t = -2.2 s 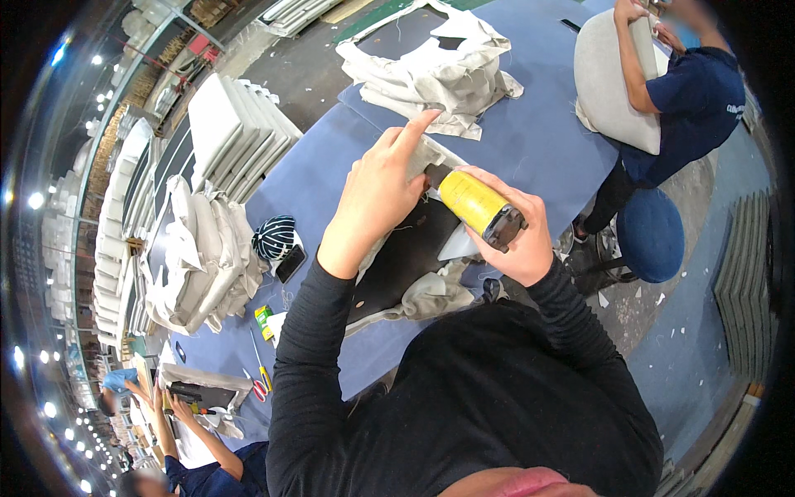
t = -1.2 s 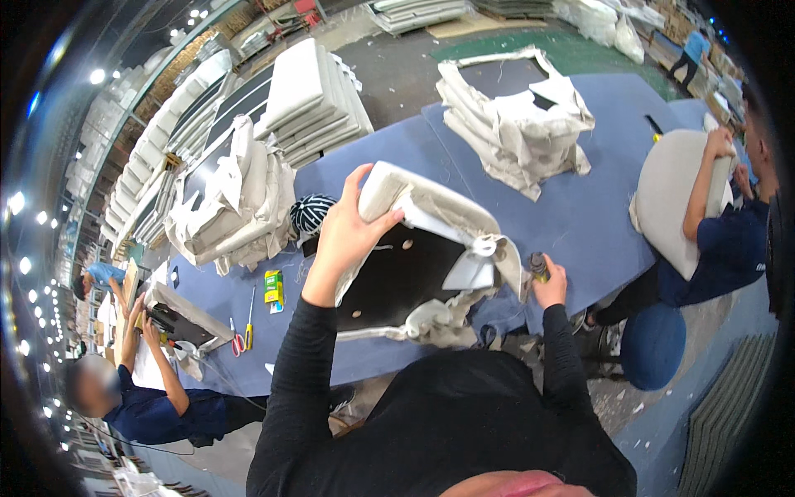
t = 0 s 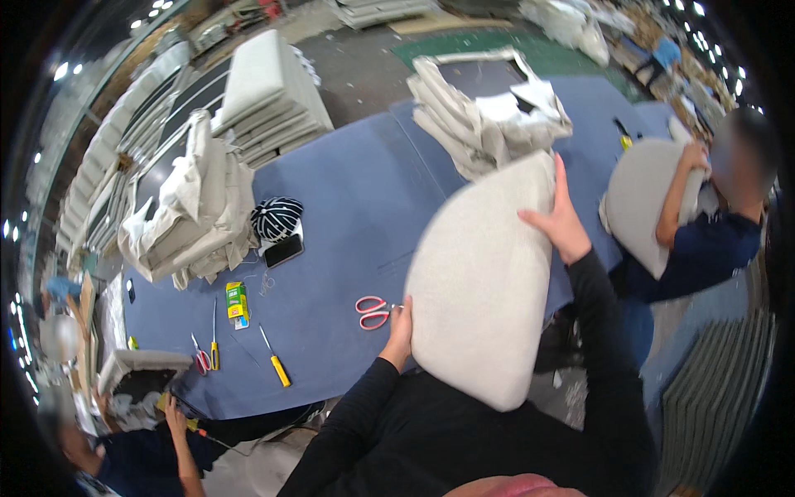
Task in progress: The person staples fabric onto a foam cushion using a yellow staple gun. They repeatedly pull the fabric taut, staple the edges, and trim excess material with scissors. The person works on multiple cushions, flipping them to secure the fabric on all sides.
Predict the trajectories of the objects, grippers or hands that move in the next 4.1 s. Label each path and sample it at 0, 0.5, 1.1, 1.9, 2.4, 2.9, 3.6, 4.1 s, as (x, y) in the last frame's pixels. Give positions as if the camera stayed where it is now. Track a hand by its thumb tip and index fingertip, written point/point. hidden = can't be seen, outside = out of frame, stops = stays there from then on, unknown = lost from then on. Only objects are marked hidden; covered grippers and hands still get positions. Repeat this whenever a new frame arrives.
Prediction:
beige fabric-covered seat cushion: (482, 286) (456, 281) (457, 274) (459, 287) (472, 278) (438, 265) (498, 242) (495, 257)
left hand: (407, 297)/(410, 299) (406, 296)/(393, 272) (410, 290)/(397, 266) (406, 284)/(393, 260) (384, 260)/(386, 269) (403, 250)/(410, 227) (522, 340)/(547, 295) (401, 229)/(404, 227)
right hand: (516, 215)/(553, 161) (496, 243)/(510, 237) (499, 203)/(494, 206) (553, 322)/(534, 332) (562, 277)/(552, 280) (438, 244)/(479, 172) (570, 223)/(565, 207) (562, 279)/(562, 240)

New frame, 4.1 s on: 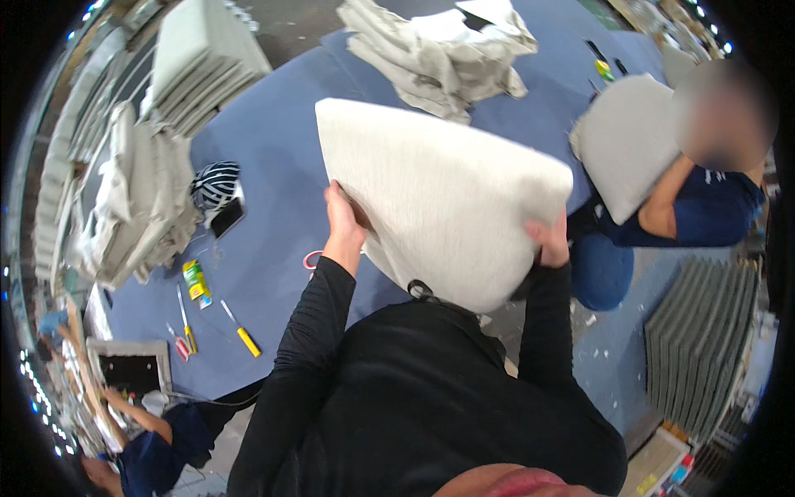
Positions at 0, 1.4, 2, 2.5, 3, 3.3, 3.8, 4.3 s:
beige fabric-covered seat cushion: (441, 199) (343, 201) (333, 188) (340, 171) (332, 180) (347, 164) (353, 165) (348, 156)
yellow staple gun: hidden (457, 183) (452, 187) (386, 258) (373, 258) (376, 267) (371, 269) (355, 278)
left hand: (332, 177)/(339, 171) (313, 262)/(272, 208) (289, 236)/(273, 191) (273, 219)/(283, 214) (307, 267)/(278, 204) (311, 262)/(301, 190) (305, 254)/(304, 176) (292, 257)/(297, 176)
right hand: (522, 229)/(522, 179) (437, 202)/(444, 185) (446, 210)/(450, 187) (389, 273)/(379, 229) (378, 273)/(361, 232) (377, 280)/(350, 230) (361, 285)/(343, 228) (351, 292)/(328, 235)

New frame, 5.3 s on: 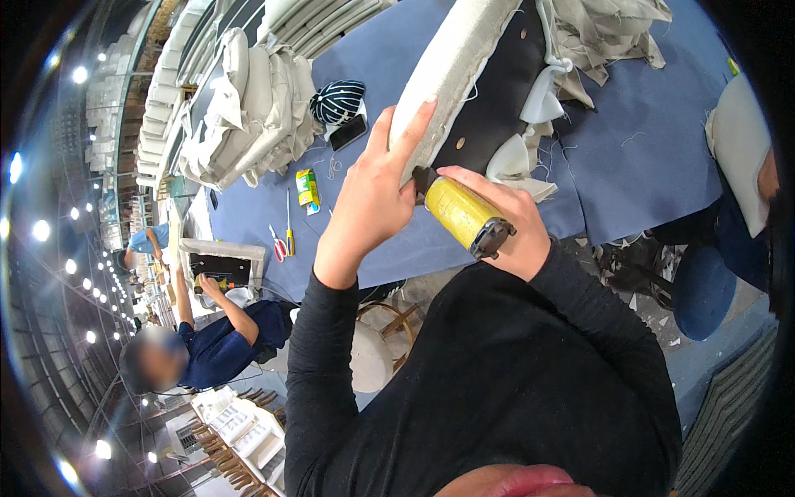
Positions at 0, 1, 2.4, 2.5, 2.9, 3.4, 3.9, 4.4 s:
beige fabric-covered seat cushion: (470, 93) (458, 116) (452, 125) (453, 125) (452, 127) (448, 129) (451, 129) (433, 140)
yellow staple gun: (465, 214) (473, 213) (445, 237) (444, 239) (444, 246) (441, 245) (535, 185) (543, 192)
left hand: (403, 185)/(428, 102) (397, 202)/(413, 130) (385, 209)/(411, 134) (386, 210)/(411, 136) (380, 208)/(411, 131) (377, 210)/(407, 135) (426, 208)/(380, 139) (427, 171)/(375, 130)
right hand: (458, 225)/(445, 167) (463, 229)/(447, 173) (440, 246)/(422, 196) (439, 246)/(421, 197) (439, 255)/(421, 205) (435, 256)/(416, 203) (536, 201)/(527, 167) (529, 105)/(521, 79)

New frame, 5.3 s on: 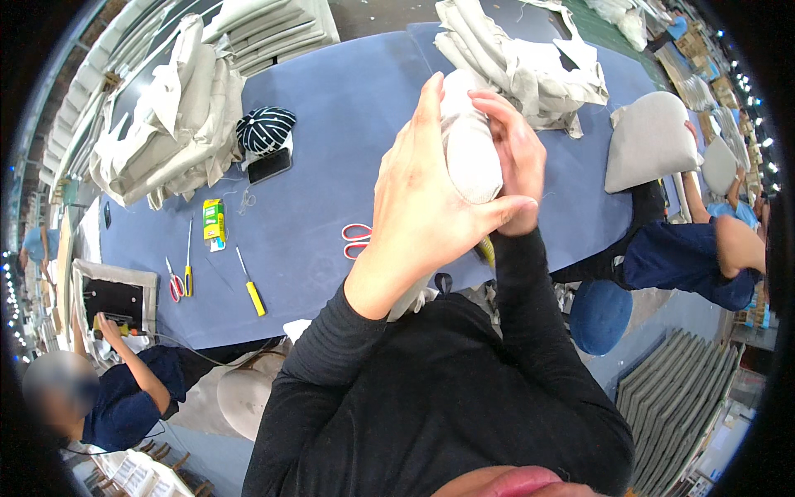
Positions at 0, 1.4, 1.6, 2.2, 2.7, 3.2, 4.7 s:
beige fabric-covered seat cushion: (466, 155) (491, 190) (465, 192) (445, 179) (425, 156) (456, 160) (442, 219)
yellow staple gun: (486, 251) hidden hidden hidden (485, 224) (583, 248) (512, 284)
left hand: (518, 212)/(436, 80) (533, 240)/(496, 95) (506, 272)/(445, 129) (463, 240)/(402, 152) (447, 194)/(390, 112) (469, 194)/(429, 109) (439, 283)/(414, 221)
right hand: (506, 122)/(467, 111) (529, 178)/(502, 113) (512, 200)/(465, 151) (475, 215)/(480, 168) (483, 246)/(491, 217) (552, 246)/(555, 195) (514, 189)/(515, 167)

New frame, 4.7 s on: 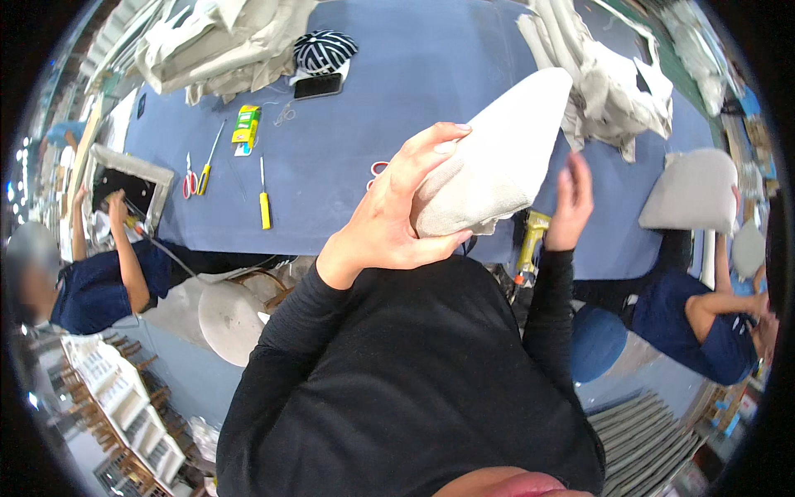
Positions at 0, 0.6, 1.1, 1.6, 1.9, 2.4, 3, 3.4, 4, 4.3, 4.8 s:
beige fabric-covered seat cushion: (491, 162) (522, 203) (515, 201) (497, 173) (481, 194) (466, 171) (465, 168) (426, 154) (425, 149) (457, 172) (465, 179)
yellow-handled screwdriver: (265, 199) (265, 199) (265, 199) (265, 199) (265, 199) (265, 194) (265, 197) (265, 101) outside (335, 112) (318, 184)
left hand: (463, 233)/(464, 146) (540, 263)/(568, 219) (548, 229)/(555, 223) (525, 138)/(533, 166) (523, 172)/(534, 182) (284, 209)/(271, 204) (271, 209)/(262, 209) (286, 111)/(282, 49) (482, 6)/outside (341, 133)/(338, 108) (409, 257)/(406, 141)
right hand: (561, 178)/(568, 158) (580, 144)/(542, 105) (583, 146)/(550, 106) (521, 229)/(525, 186) (541, 252)/(536, 195) (554, 113)/(512, 102) (562, 90)/(519, 76) (502, 54)/(465, 55) (493, 46)/(466, 40) (544, 111)/(509, 87) (547, 152)/(566, 110)

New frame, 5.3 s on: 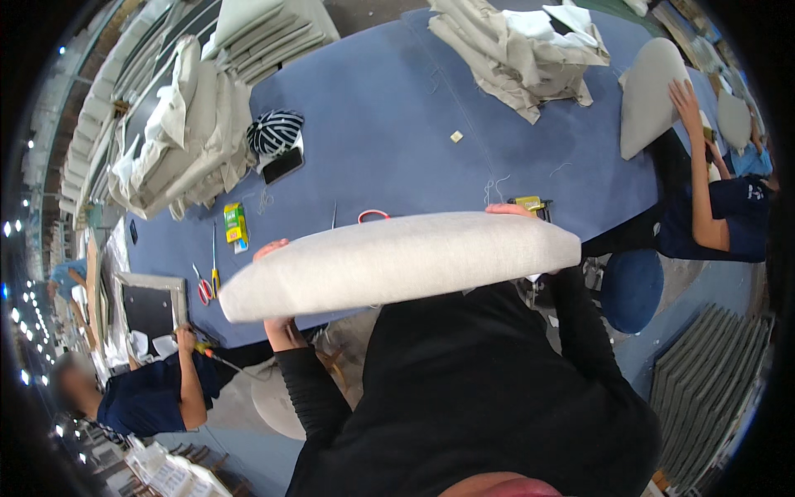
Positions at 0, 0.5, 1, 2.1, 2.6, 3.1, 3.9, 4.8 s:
beige fabric-covered seat cushion: (404, 263) (442, 161) (409, 172) (372, 164) (373, 114) (396, 140) (418, 164) (451, 156)
yellow staple gun: (530, 206) (530, 206) (530, 206) (530, 206) (530, 206) (530, 206) (536, 200) (541, 221)
left hand: (277, 265)/(275, 243) (436, 134)/(400, 60) (381, 136)/(385, 89) (290, 89)/(329, 33) (362, 125)/(401, 70) (417, 157)/(420, 101) (462, 166)/(445, 78) (475, 163)/(477, 70)
right hand: (510, 229)/(495, 201) (453, 181)/(494, 110) (403, 160)/(449, 53) (329, 108)/outside (361, 142)/(405, 10) (378, 190)/(436, 65) (532, 209)/(539, 193) (551, 223)/(504, 158)

